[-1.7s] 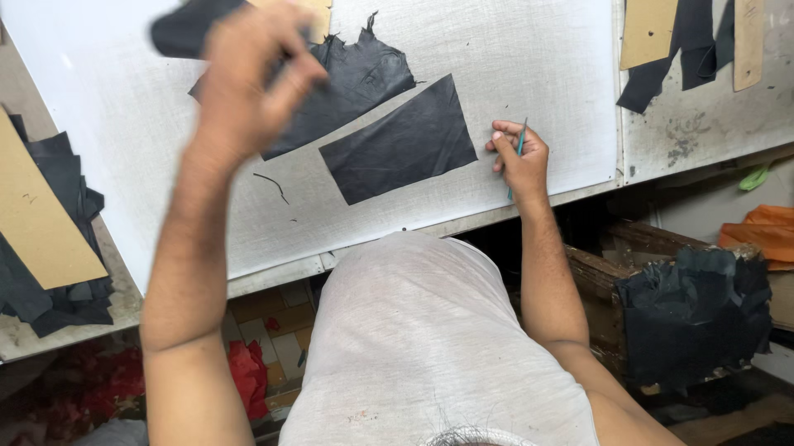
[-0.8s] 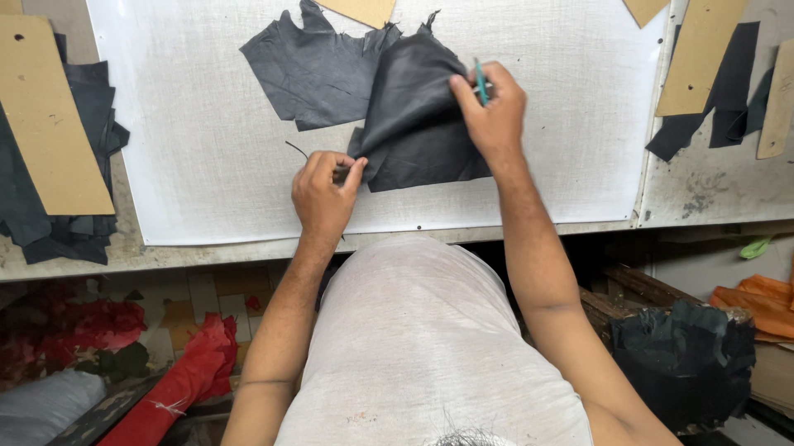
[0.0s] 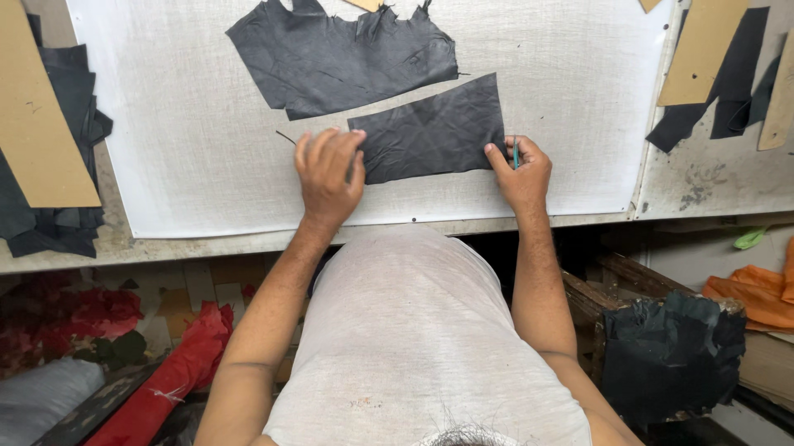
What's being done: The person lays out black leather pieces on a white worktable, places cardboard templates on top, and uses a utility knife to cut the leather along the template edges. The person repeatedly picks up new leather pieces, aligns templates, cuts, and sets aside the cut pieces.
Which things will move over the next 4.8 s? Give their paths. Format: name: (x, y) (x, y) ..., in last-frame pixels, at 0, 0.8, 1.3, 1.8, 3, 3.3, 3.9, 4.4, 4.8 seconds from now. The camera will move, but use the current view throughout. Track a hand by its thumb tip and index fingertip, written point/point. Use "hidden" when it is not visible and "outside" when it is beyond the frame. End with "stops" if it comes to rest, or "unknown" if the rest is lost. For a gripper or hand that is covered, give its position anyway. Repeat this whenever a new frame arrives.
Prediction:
teal utility knife: (515, 154) (474, 132) (125, 38) (344, 117) (582, 92) (740, 101) (593, 111) (477, 126) (469, 126)
cut black leather panel: (428, 134) (425, 133) (90, 23) (118, 125) hidden hidden hidden hidden hidden
cut black leather panel: (428, 139) (415, 141) (54, 39) hidden hidden hidden hidden hidden hidden
ragged black leather scrap: (341, 59) (341, 59) (341, 59) (341, 59) (503, 99) (430, 126) (409, 60) stops
short narrow template with hole: (780, 99) (780, 99) (780, 99) (780, 99) (780, 99) (758, 59) (534, 73) (402, 110) (401, 111)
long cardboard strip template: (37, 111) (37, 111) (16, 108) (58, 132) hidden hidden outside stops
left hand: (360, 156)/(359, 137) (195, 160)/(171, 141) (57, 200)/(26, 180) (144, 186)/(123, 177) (467, 176)/(449, 96) (504, 196)/(507, 115) (349, 131)/(327, 89) (349, 131)/(354, 107) (361, 138)/(356, 109)
right hand: (486, 149)/(495, 147) (449, 135)/(454, 126) (91, 68)/(71, 31) (324, 129)/(317, 114) (561, 86)/(572, 94) (727, 90)/(748, 81) (567, 109)/(571, 100) (454, 128)/(461, 110) (455, 124)/(462, 97)

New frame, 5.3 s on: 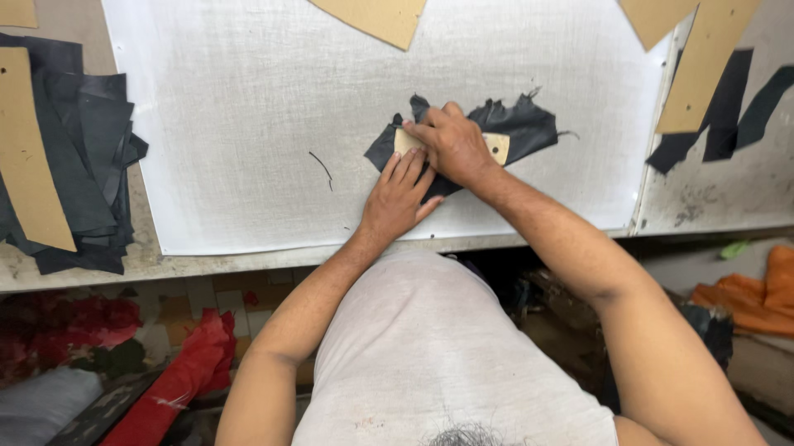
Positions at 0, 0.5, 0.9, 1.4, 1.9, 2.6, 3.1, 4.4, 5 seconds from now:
teal utility knife: (535, 165) (536, 156) (534, 191) hidden hidden (579, 169) (746, 117) (718, 62) outside
short narrow template with hole: (452, 146) (477, 147) (489, 137) (491, 142) (488, 138) (485, 128) (545, 133) hidden (480, 103)
long tapered cardboard template: (705, 64) (705, 64) (705, 64) (705, 64) (705, 64) (705, 64) (705, 64) (705, 64) outside
black leather strip: (727, 105) (727, 105) (727, 105) (727, 105) (727, 105) (727, 105) (760, 45) (541, 90) (413, 126)
curved dark leather strip: (764, 107) (764, 107) (764, 107) (764, 107) (764, 107) (764, 107) (792, 66) (532, 109) (408, 120)
left hand: (443, 202)/(432, 164) (483, 194)/(487, 143) (469, 152)/(494, 129) (471, 123)/(512, 122) (464, 122)/(507, 124) (473, 147)/(486, 104) (577, 140)/(569, 118) (558, 88)/(549, 63) (418, 113)/(414, 96)
right hand: (424, 138)/(410, 125) (536, 168)/(542, 148) (529, 194)/(534, 173) (434, 146)/(440, 133) (450, 164)/(432, 146) (564, 174)/(577, 150) (736, 101)/(744, 92) (682, 51)/(698, 43) (780, 51)/(778, 61)

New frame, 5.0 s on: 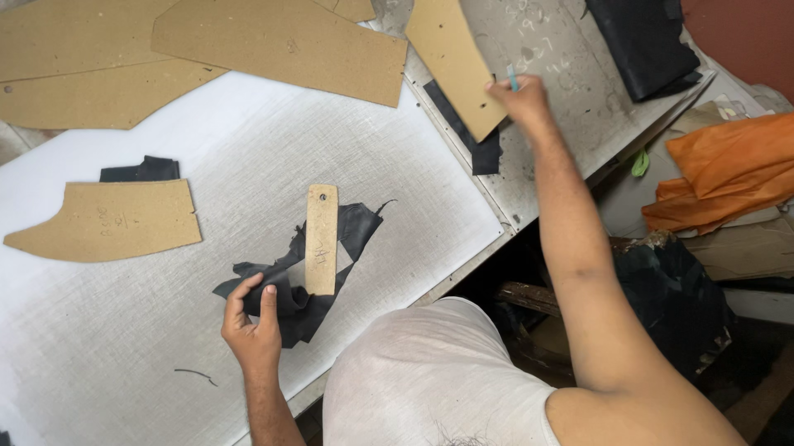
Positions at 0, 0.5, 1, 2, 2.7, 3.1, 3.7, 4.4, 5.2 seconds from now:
teal utility knife: (514, 82) (492, 80) (422, 98) outside outside outside (342, 369) (291, 413) hidden
ragged black leather scrap: (298, 260) (298, 260) (298, 260) (298, 260) (298, 260) (298, 260) (382, 272) (349, 300) hidden
short narrow template with hole: (321, 239) (321, 239) (321, 239) (321, 239) (321, 239) (321, 239) (339, 290) outside outside
long tapered cardboard template: (453, 62) (406, 231) stops
black leather strip: (275, 295) (271, 294) (265, 312) outside outside outside hidden hidden hidden
curved dark leather strip: (267, 295) (248, 291) (225, 319) outside outside hidden hidden hidden hidden
wide black leather strip: (474, 139) (458, 114) (386, 143) outside outside hidden hidden hidden hidden
left hand: (268, 288)/(258, 278) (281, 308)/(266, 290) (286, 328)/(259, 310) outside outside outside (360, 311)/(326, 279) (6, 394)/outside (309, 357)/(277, 331)
right hand: (488, 87)/(496, 89) (473, 94)/(483, 92) (426, 104)/(439, 96) outside outside (215, 395)/(182, 395) (371, 292)/(374, 281) (345, 324)/(338, 300) unknown

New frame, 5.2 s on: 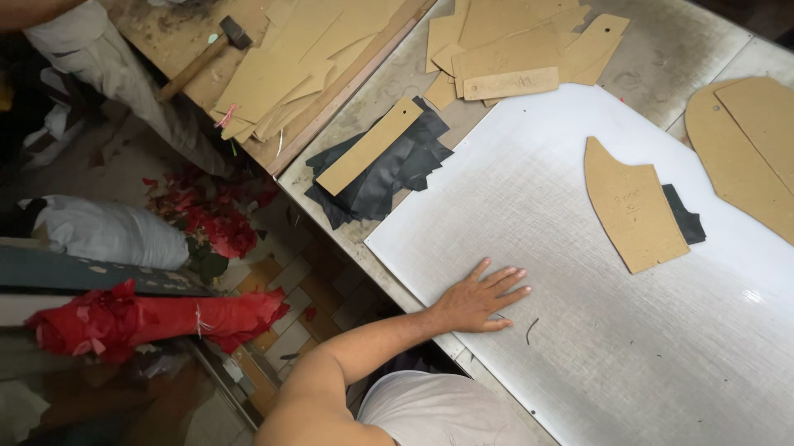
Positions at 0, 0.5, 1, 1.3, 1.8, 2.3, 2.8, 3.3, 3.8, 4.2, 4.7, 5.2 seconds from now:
large jagged black leather piece: hidden hidden outside outside outside (614, 367) (552, 270) (578, 294) (525, 264) (537, 276) (537, 257) (523, 282)
left hand: (510, 326)/(525, 288) (508, 349)/(521, 316) (527, 320)/(540, 298) (540, 327)/(554, 303) (530, 335)/(547, 320) (565, 349)/(573, 335) (544, 310)/(519, 299) (565, 299)/(561, 302) (491, 224)/(483, 226) (492, 247)/(491, 248) (456, 242)/(450, 235) (570, 300)/(582, 287)

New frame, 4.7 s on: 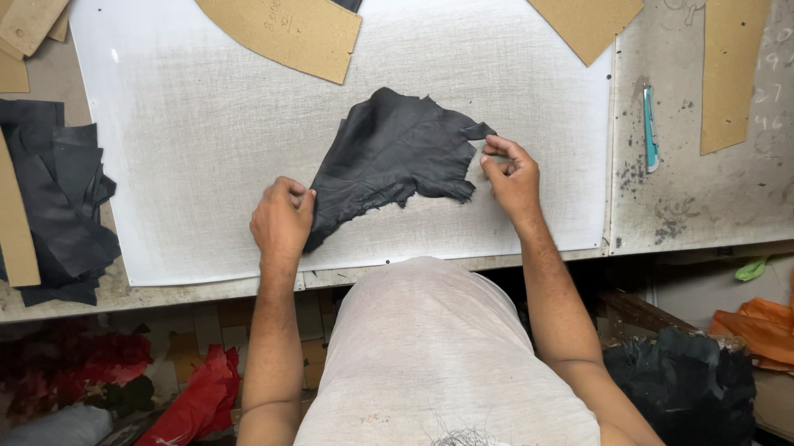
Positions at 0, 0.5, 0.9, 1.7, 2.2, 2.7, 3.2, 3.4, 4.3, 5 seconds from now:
large jagged black leather piece: (397, 151) (398, 194) (380, 154) (404, 152) (397, 159) (411, 161) (403, 161) (417, 157) (373, 158) (388, 156)
left hand: (315, 191)/(303, 189) (448, 180)/(451, 156) (331, 108)/(301, 74) (328, 174)/(302, 148) (328, 173)/(309, 146) (384, 174)/(379, 149) (481, 223)/(476, 165) (410, 173)/(393, 125) (285, 176)/(272, 175) (301, 171)/(286, 152)
right hand: (480, 158)/(487, 136) (480, 175)/(485, 143) (476, 164)/(475, 138) (515, 129)/(533, 105) (442, 203)/(450, 177) (446, 199)/(451, 180) (477, 168)/(479, 147) (418, 215)/(420, 174) (400, 172)/(388, 159) (320, 228)/(308, 181)

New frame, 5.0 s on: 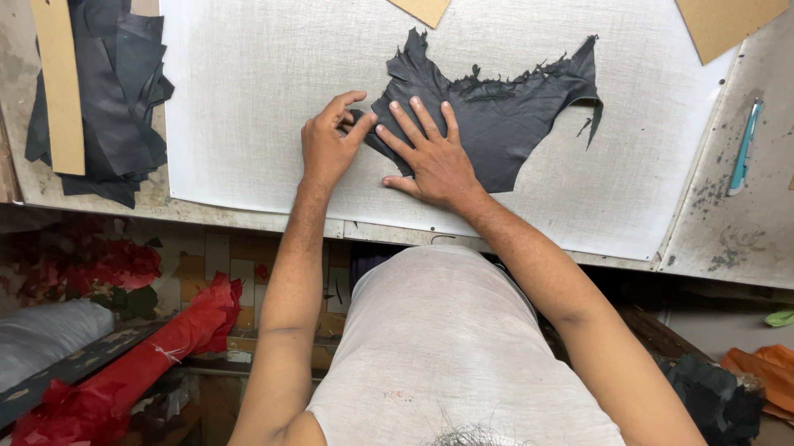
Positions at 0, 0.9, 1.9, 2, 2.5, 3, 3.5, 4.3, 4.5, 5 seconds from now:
curved pointed cardboard template: (423, 10) (423, 10) outside (498, 48) (462, 147) (457, 143) (461, 144) (460, 148) (464, 151) (470, 151)
large jagged black leather piece: (478, 124) (476, 127) (477, 150) (477, 150) (490, 106) (485, 100) (499, 103) stops
left hand: (374, 120)/(363, 95) (364, 114)/(353, 88) (374, 14)/outside (414, 84)/(396, 63) (357, 125)/(340, 118) (357, 124)/(340, 105) (367, 143)/(368, 130) (378, 151)/(380, 144) (381, 151)/(383, 143) (386, 153)/(388, 147)
right hand: (382, 186)/(379, 132) (392, 208)/(402, 141) (554, 177)/(576, 147) (575, 178)/(597, 142) (508, 156)/(521, 121) (402, 170)/(392, 145) (403, 171)/(394, 144) (515, 202)/(526, 176) (522, 200)/(531, 173) (548, 199)/(540, 183)

